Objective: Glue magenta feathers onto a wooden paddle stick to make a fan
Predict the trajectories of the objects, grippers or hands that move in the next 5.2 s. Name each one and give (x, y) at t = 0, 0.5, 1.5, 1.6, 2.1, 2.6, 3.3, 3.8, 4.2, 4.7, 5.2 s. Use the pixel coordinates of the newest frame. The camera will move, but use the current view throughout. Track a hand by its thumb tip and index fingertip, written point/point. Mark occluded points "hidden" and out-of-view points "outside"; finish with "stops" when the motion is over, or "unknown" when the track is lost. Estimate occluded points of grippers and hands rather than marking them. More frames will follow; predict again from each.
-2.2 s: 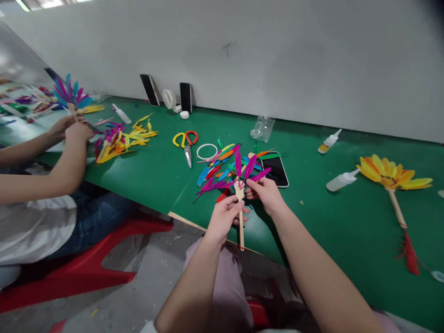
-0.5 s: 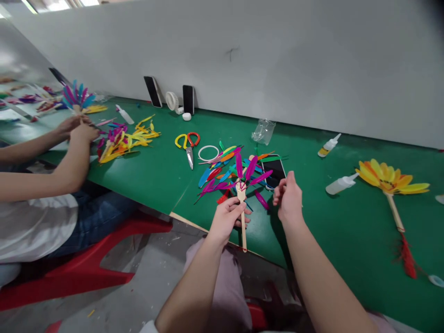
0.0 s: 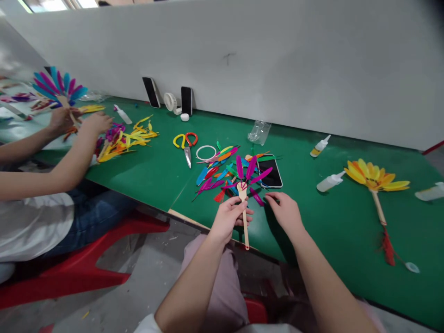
wooden paddle stick with magenta feathers: (243, 191) (257, 199) (293, 241) (293, 242) (293, 242) (292, 240) (283, 199) (295, 222) stops
magenta feather: (257, 199) (280, 213) (278, 212) (278, 211) (280, 218) (286, 190) (341, 205) (313, 195) (307, 195) stops
magenta feather: hidden hidden (273, 217) (273, 216) (274, 219) (288, 201) (313, 206) hidden hidden hidden hidden
left hand: (249, 202)/(249, 200) (263, 212)/(263, 210) (301, 257)/(295, 251) (301, 257)/(295, 250) (301, 258)/(296, 251) (298, 256)/(293, 248) (288, 211)/(284, 204) (296, 232)/(296, 229) stops
right hand: (266, 197)/(264, 197) (280, 216)/(281, 218) (270, 205)/(272, 206) (267, 205)/(270, 206) (273, 217)/(280, 218) (289, 196)/(291, 201) (335, 198)/(333, 201) (307, 194)/(299, 189) (301, 196)/(293, 191) (303, 199)/(296, 196) (303, 199)/(297, 196)

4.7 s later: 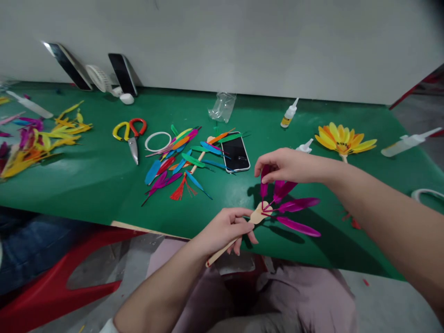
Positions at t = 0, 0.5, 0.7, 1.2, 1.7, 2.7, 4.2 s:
magenta feather: (265, 181) (266, 182) (266, 183) (263, 183) (267, 183) (268, 190) (267, 190)
right hand: (264, 183)/(259, 179) (265, 183)/(260, 180) (265, 184)/(260, 181) (261, 181)/(255, 178) (277, 124)/(267, 132) (271, 201)/(269, 206) (270, 200)/(271, 205)

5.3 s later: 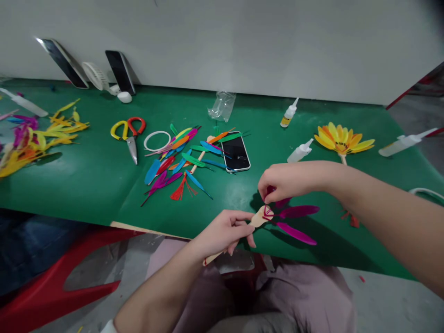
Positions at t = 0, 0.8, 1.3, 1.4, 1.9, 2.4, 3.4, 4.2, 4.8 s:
wooden paddle stick with magenta feathers: (262, 216) (258, 215) (236, 195) (235, 195) (236, 196) (238, 196) (237, 197) (244, 205) (246, 207)
magenta feather: (270, 191) (267, 183) (235, 163) (234, 163) (236, 163) (239, 164) (239, 165) (249, 173) (251, 181)
magenta feather: hidden hidden (278, 184) (278, 184) (275, 187) (277, 187) (338, 141) (236, 174) (238, 178)
left hand: (256, 227)/(264, 219) (252, 224)/(259, 218) (231, 207)/(235, 200) (232, 206)/(235, 199) (233, 207)/(236, 199) (235, 207)/(237, 201) (233, 208)/(238, 200) (240, 216)/(245, 209) (241, 218)/(247, 211)
right hand: (273, 200)/(273, 205) (269, 161)/(267, 164) (283, 183)/(288, 183) (277, 184)/(284, 182) (276, 179)/(283, 183) (272, 183)/(278, 185) (326, 146)/(328, 138) (234, 186)/(246, 179) (238, 189)/(248, 182)

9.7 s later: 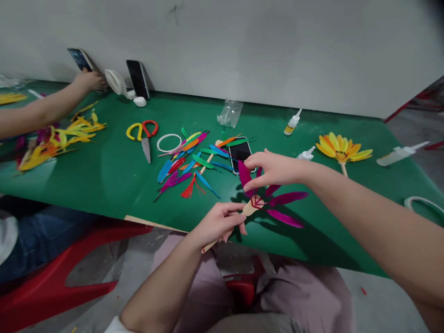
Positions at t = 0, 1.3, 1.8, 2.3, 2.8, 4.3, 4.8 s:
right hand: (245, 188)/(255, 182) (248, 192)/(252, 186) (249, 191)/(254, 185) (248, 189)/(253, 184) (272, 185)/(256, 178) (262, 191)/(266, 189) (262, 168)/(260, 168)

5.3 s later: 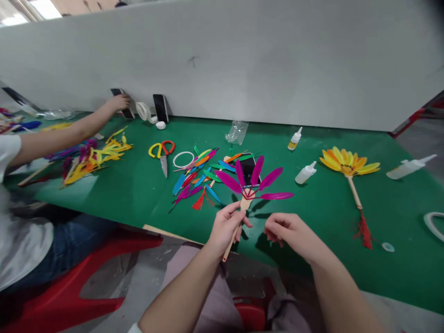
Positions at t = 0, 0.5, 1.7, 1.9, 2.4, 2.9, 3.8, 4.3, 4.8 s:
wooden paddle stick with magenta feathers: (246, 199) (255, 202) (260, 205) stops
magenta feather: (240, 173) (246, 175) (254, 178) (254, 178) (254, 178) (249, 176) (246, 180) (243, 182) (243, 183)
magenta feather: (228, 180) (235, 185) (241, 186) (241, 186) (242, 187) (237, 187) (236, 189) stops
left hand: (247, 210)/(247, 202) (257, 212)/(256, 206) (261, 215)/(260, 209) (261, 216)/(261, 210) (261, 216)/(261, 210) (259, 213)/(258, 206) (249, 194)/(247, 198) stops
right hand: (264, 223)/(268, 236) (274, 198)/(268, 203) (277, 197)/(273, 204) (278, 197)/(274, 203) (277, 197)/(274, 204) (262, 207)/(257, 208) (260, 210)/(257, 213) stops

